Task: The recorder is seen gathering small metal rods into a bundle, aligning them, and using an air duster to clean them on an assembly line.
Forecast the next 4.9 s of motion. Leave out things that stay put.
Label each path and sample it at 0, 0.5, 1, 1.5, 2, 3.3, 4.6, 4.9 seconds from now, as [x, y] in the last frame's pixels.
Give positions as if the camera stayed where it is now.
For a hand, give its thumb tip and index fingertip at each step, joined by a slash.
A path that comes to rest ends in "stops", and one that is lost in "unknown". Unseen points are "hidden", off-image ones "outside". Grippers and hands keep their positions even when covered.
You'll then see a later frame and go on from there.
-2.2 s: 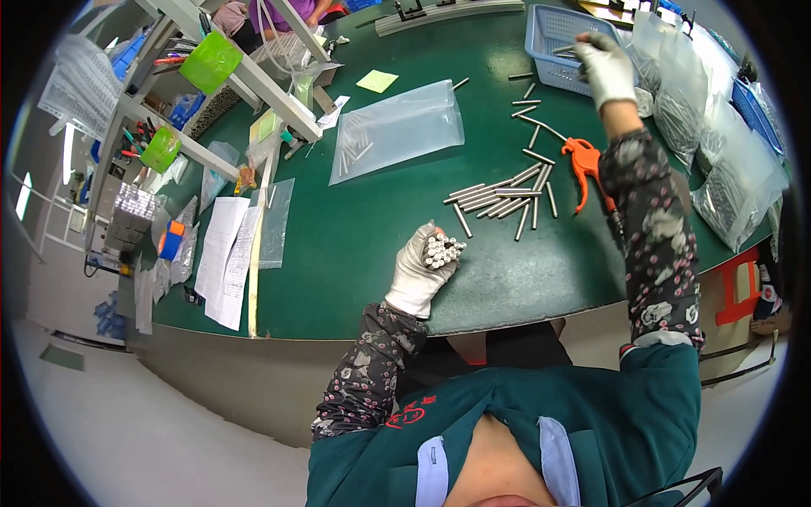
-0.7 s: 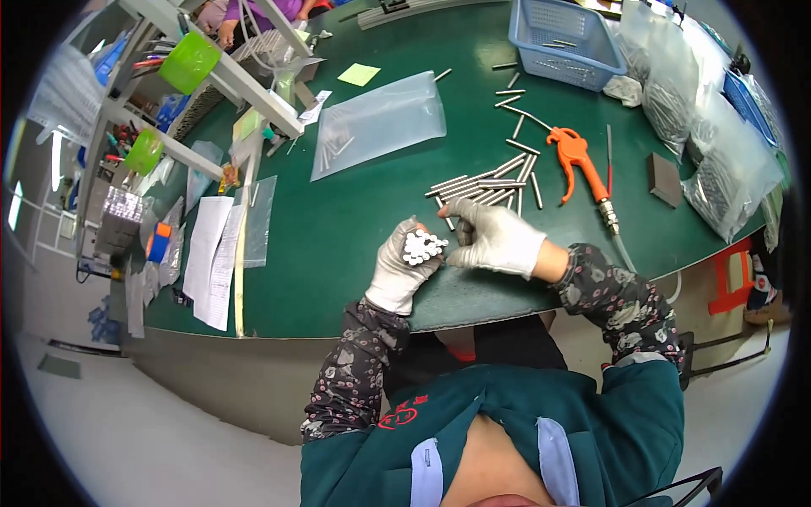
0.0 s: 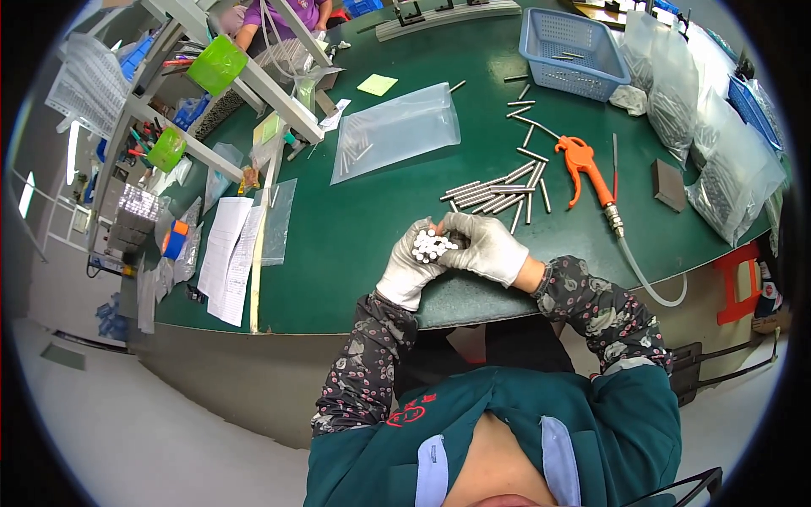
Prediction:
bundle of metal rods: [432, 246] [429, 246] [434, 246] [436, 246] [438, 244] [435, 243] [455, 256] [455, 253]
left hand: [450, 264]/[436, 226] [452, 268]/[441, 224] [454, 268]/[445, 222] [455, 267]/[445, 225] [453, 267]/[443, 224] [454, 265]/[443, 223] [474, 276]/[463, 233] [480, 275]/[465, 221]
right hand: [440, 258]/[439, 237] [444, 240]/[438, 230] [447, 234]/[443, 225] [450, 234]/[446, 225] [454, 219]/[455, 214] [445, 241]/[437, 227] [460, 269]/[458, 240] [465, 270]/[463, 240]

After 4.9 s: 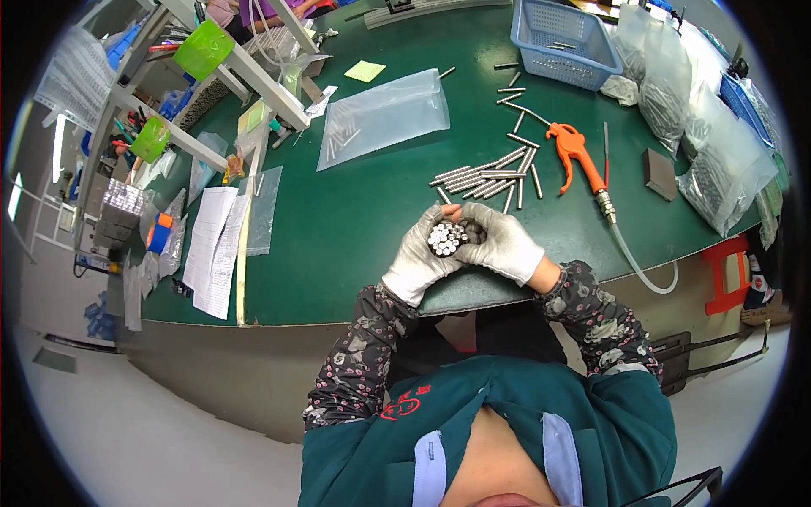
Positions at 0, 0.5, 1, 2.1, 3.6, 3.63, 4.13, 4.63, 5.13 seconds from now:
left hand: [471, 261]/[456, 206] [470, 253]/[443, 191] [454, 233]/[448, 190] [473, 250]/[444, 187] [471, 251]/[441, 185] [472, 252]/[441, 185] [468, 257]/[441, 187] [468, 257]/[440, 188] [471, 249]/[442, 183]
right hand: [456, 255]/[453, 225] [456, 245]/[452, 221] [459, 252]/[456, 225] [472, 240]/[458, 222] [461, 225]/[456, 214] [460, 229]/[455, 217] [576, 28]/[573, 23] [580, 52]/[575, 39] [454, 239]/[449, 228]

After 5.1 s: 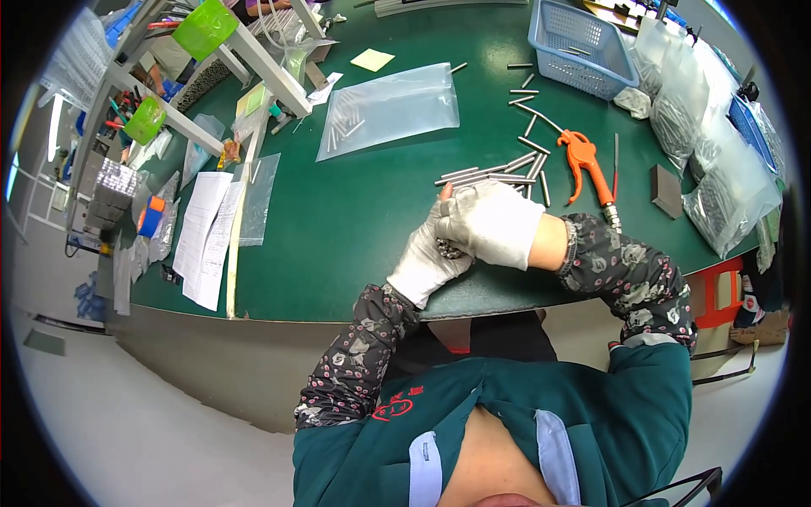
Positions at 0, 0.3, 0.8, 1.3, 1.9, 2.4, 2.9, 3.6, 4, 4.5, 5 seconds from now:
left hand: [472, 253]/[447, 183] [470, 254]/[449, 187] [470, 258]/[445, 183] [465, 242]/[461, 210] [473, 263]/[446, 186] [468, 263]/[441, 188] [470, 257]/[434, 181] [469, 262]/[464, 220] [474, 259]/[459, 195] [469, 263]/[443, 191] [473, 259]/[448, 188]
right hand: [457, 243]/[454, 232] [462, 230]/[461, 219] [466, 228]/[461, 217] [467, 227]/[464, 215] [593, 28]/[593, 23] [621, 65]/[616, 61] [453, 228]/[447, 219] [447, 240]/[441, 221] [600, 25]/[600, 24] [608, 57]/[608, 44] [460, 255]/[453, 221]

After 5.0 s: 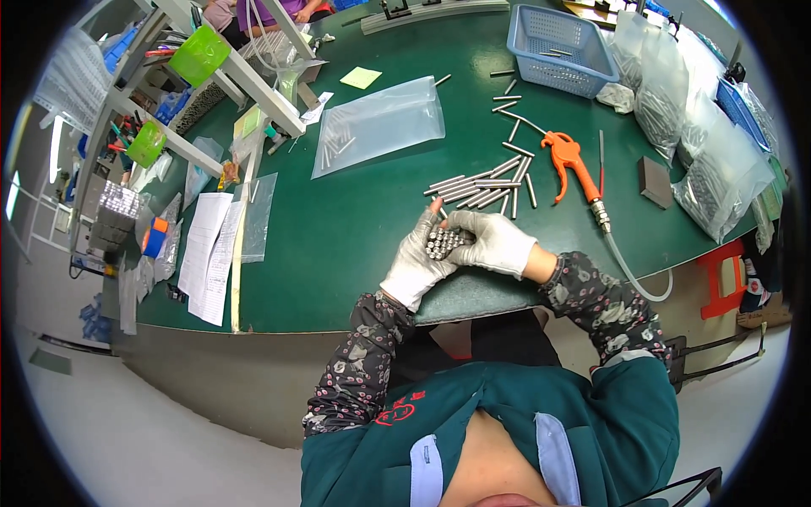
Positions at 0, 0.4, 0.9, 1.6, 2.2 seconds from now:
small metal rod: [442, 212] [422, 199] stops
small metal rod: [447, 181] [442, 164] [440, 142] stops
left hand: [465, 263]/[437, 196] [459, 270]/[441, 224] stops
right hand: [452, 259]/[444, 227] [448, 261]/[442, 235] [439, 263]/[438, 234] [437, 250]/[435, 229] [436, 255]/[437, 231]

